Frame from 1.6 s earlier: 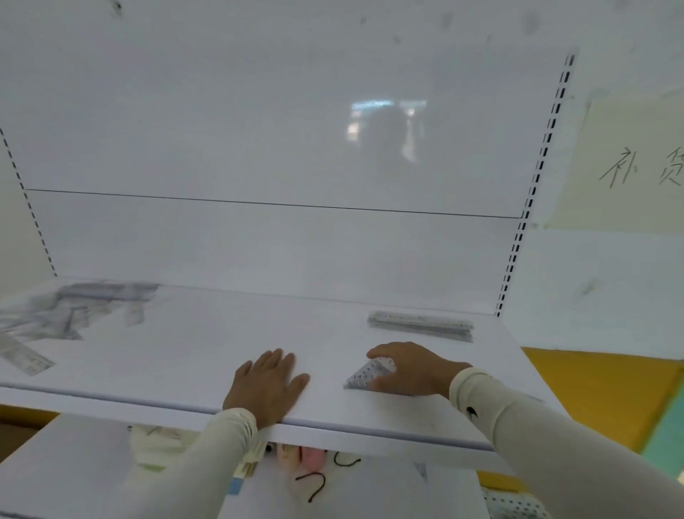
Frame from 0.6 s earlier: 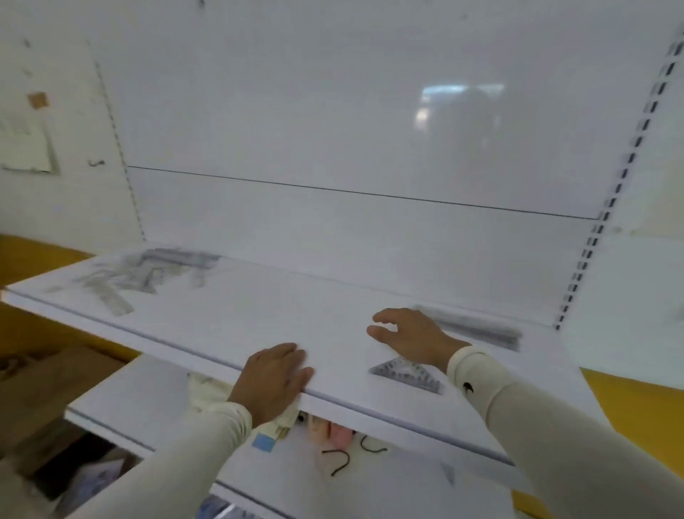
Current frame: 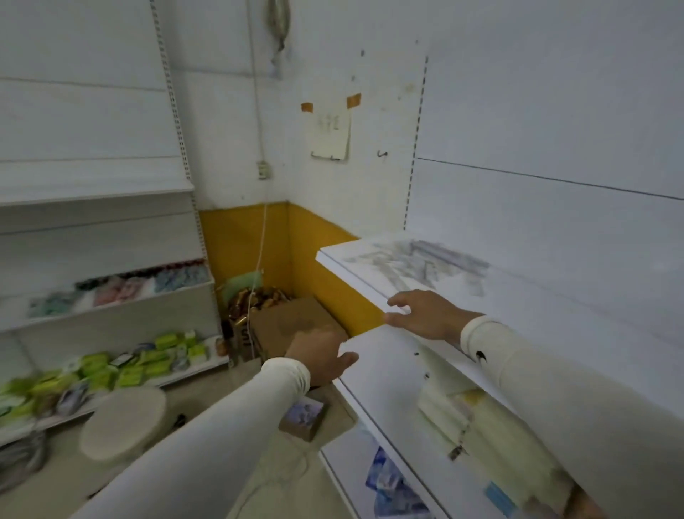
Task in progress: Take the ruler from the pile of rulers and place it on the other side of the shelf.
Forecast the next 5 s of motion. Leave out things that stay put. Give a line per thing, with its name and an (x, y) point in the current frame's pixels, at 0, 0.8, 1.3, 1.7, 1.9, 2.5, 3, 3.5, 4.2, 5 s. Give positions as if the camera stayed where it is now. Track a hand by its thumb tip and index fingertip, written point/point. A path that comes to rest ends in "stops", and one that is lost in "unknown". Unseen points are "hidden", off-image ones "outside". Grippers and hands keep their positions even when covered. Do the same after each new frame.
long clear triangle ruler: hidden hidden hidden (406, 269) (406, 269) (406, 269) (406, 267) (407, 270) (384, 235) (377, 240)
clear plastic triangle ruler: hidden hidden hidden hidden hidden (403, 252) (403, 252) (403, 252) (382, 241) (370, 231)
left hand: (358, 351)/(348, 340) (269, 241)/(263, 245) (325, 223)/(326, 221) (376, 230)/(384, 229) (385, 236)/(396, 236) (393, 242)/(407, 240) (392, 246)/(392, 243) (391, 249)/(404, 242) (366, 226)/(373, 222) (357, 230)/(365, 225)
right hand: (381, 314)/(387, 302) (278, 221)/(283, 218) (336, 214)/(347, 214) (395, 226)/(413, 231) (405, 236)/(424, 242) (412, 239)/(431, 245) (416, 244)/(432, 250) (412, 243)/(429, 247) (376, 237)/(402, 240) (370, 238)/(376, 237)

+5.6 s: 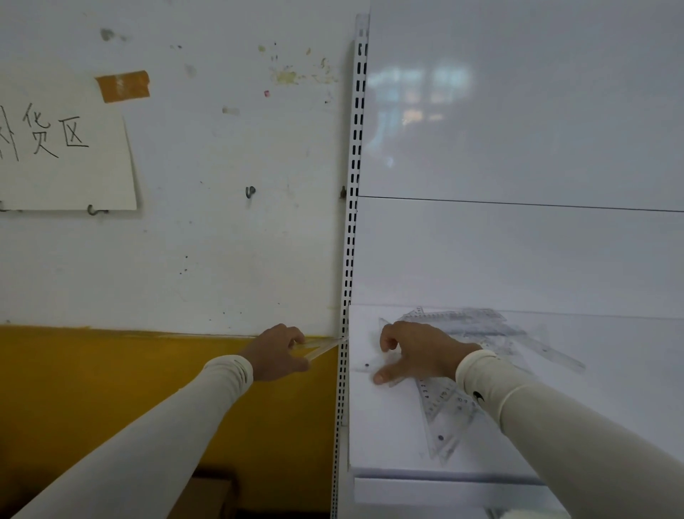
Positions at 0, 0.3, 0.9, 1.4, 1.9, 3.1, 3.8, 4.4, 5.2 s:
long clear triangle ruler: (316, 347) (308, 351) (292, 359) (279, 368) (368, 340) outside outside outside outside
clear plastic triangle ruler: (378, 366) (371, 366) (341, 365) (352, 348) (447, 333) outside outside outside outside
left hand: (313, 359)/(307, 337) (305, 362)/(298, 342) (284, 372)/(277, 352) (263, 379)/(266, 354) (358, 353)/(359, 327) outside outside outside outside
right hand: (373, 379)/(382, 349) (362, 377)/(361, 344) (339, 379)/(342, 350) (343, 361)/(345, 336) (438, 346)/(438, 318) outside outside outside outside

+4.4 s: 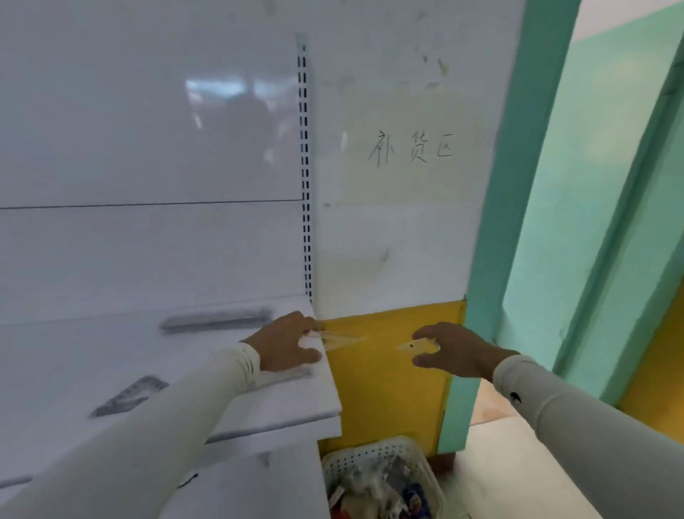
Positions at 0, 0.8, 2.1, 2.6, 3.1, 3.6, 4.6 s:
long clear triangle ruler: (331, 340) (280, 369) hidden hidden hidden hidden hidden
clear plastic triangle ruler: (419, 347) (363, 349) (127, 385) (114, 399) (131, 399) hidden hidden
left hand: (324, 351)/(323, 324) (271, 381)/(274, 355) (31, 431)/(33, 400) (17, 436)/(30, 398) (26, 433)/(23, 423) outside unknown
right hand: (410, 358)/(411, 335) (352, 360)/(355, 335) (117, 397)/(131, 366) (104, 413)/(120, 377) (89, 374)/(108, 347) outside unknown

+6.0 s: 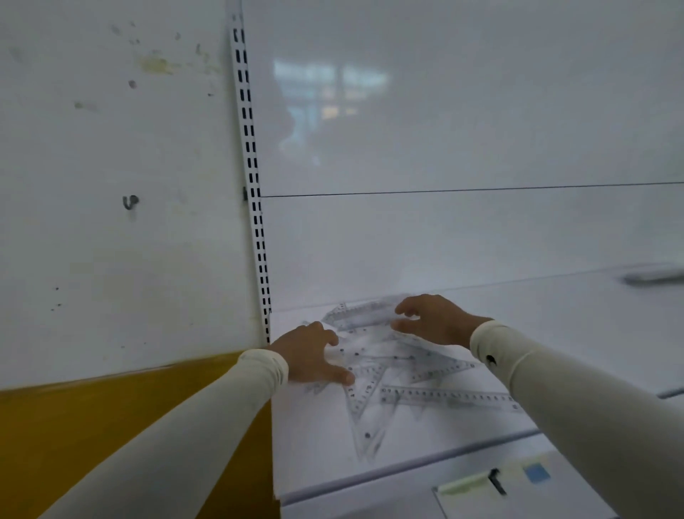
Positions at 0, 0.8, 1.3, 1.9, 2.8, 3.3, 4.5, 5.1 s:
long clear triangle ruler: (326, 375) (330, 369) (321, 374) (279, 368) (276, 376) (263, 374) outside outside
clear plastic triangle ruler: hidden hidden (353, 361) (334, 367) (333, 363) (337, 356) outside outside
left hand: (357, 375)/(340, 340) (358, 358)/(324, 341) (337, 378)/(313, 356) (294, 370)/(281, 347) (289, 381)/(276, 358) (264, 385)/(262, 358) outside outside
right hand: (390, 323)/(396, 312) (372, 330)/(374, 318) (362, 336)/(362, 320) (351, 382)/(347, 352) (349, 376)/(340, 341) (347, 362)/(341, 329) outside outside

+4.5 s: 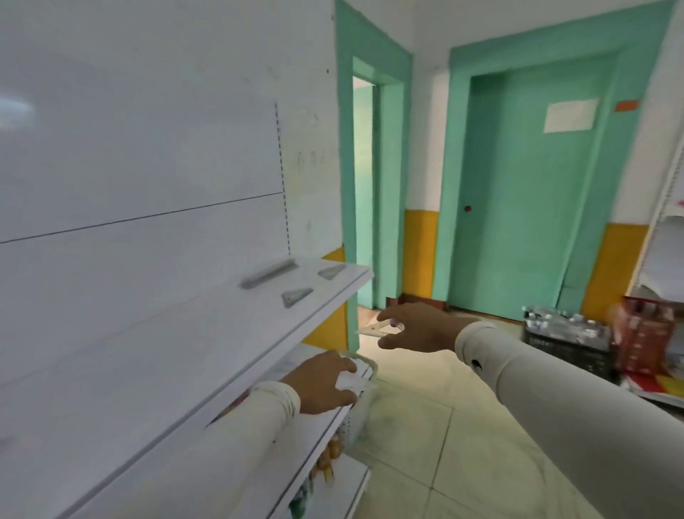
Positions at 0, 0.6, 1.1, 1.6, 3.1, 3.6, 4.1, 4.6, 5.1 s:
long clear triangle ruler: (352, 381) (427, 274) (378, 251) (302, 273) hidden hidden hidden hidden hidden
clear plastic triangle ruler: (379, 330) (444, 253) (396, 237) (322, 256) (298, 285) (300, 293) (306, 291) hidden hidden
left hand: (358, 394)/(357, 365) (428, 277)/(428, 265) (381, 252)/(375, 244) (309, 274)/(292, 268) (277, 312)/(254, 313) (277, 312)/(256, 317) (286, 306)/(262, 319) (257, 403)/(222, 425) outside
right hand: (376, 341)/(376, 317) (441, 258)/(443, 250) (395, 242)/(393, 235) (326, 260)/(313, 256) (302, 291)/(280, 283) (304, 297)/(279, 288) (302, 286)/(282, 281) (254, 362)/(216, 367) outside

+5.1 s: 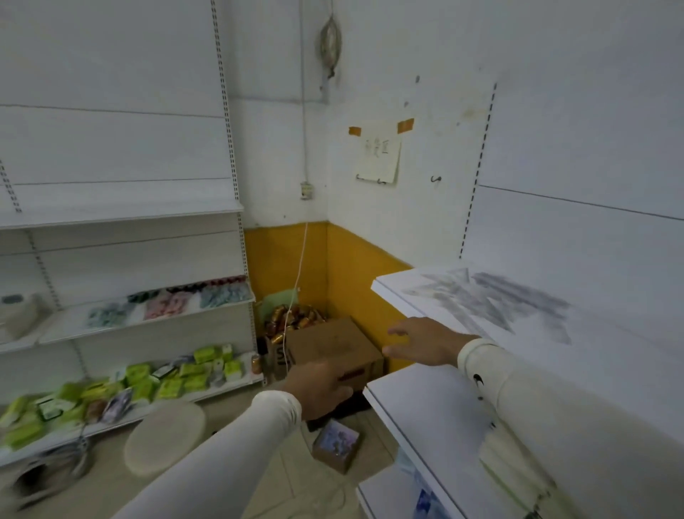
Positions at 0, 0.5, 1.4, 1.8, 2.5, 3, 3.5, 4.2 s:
clear plastic triangle ruler: hidden hidden (435, 279) (446, 282) (432, 264) (417, 266) (415, 267) (409, 261)
left hand: (349, 386)/(344, 380) (301, 301)/(295, 305) (422, 257)/(429, 256) (437, 281)/(456, 277) (428, 263)/(439, 259) (413, 264)/(420, 262) (412, 265)/(419, 263) (404, 259)/(412, 257)
right hand: (381, 348)/(386, 327) (316, 275)/(320, 270) (446, 254)/(463, 255) (469, 278)/(492, 283) (452, 275)/(472, 272) (445, 281)/(470, 278) (442, 284)/(468, 283) (440, 260)/(466, 258)

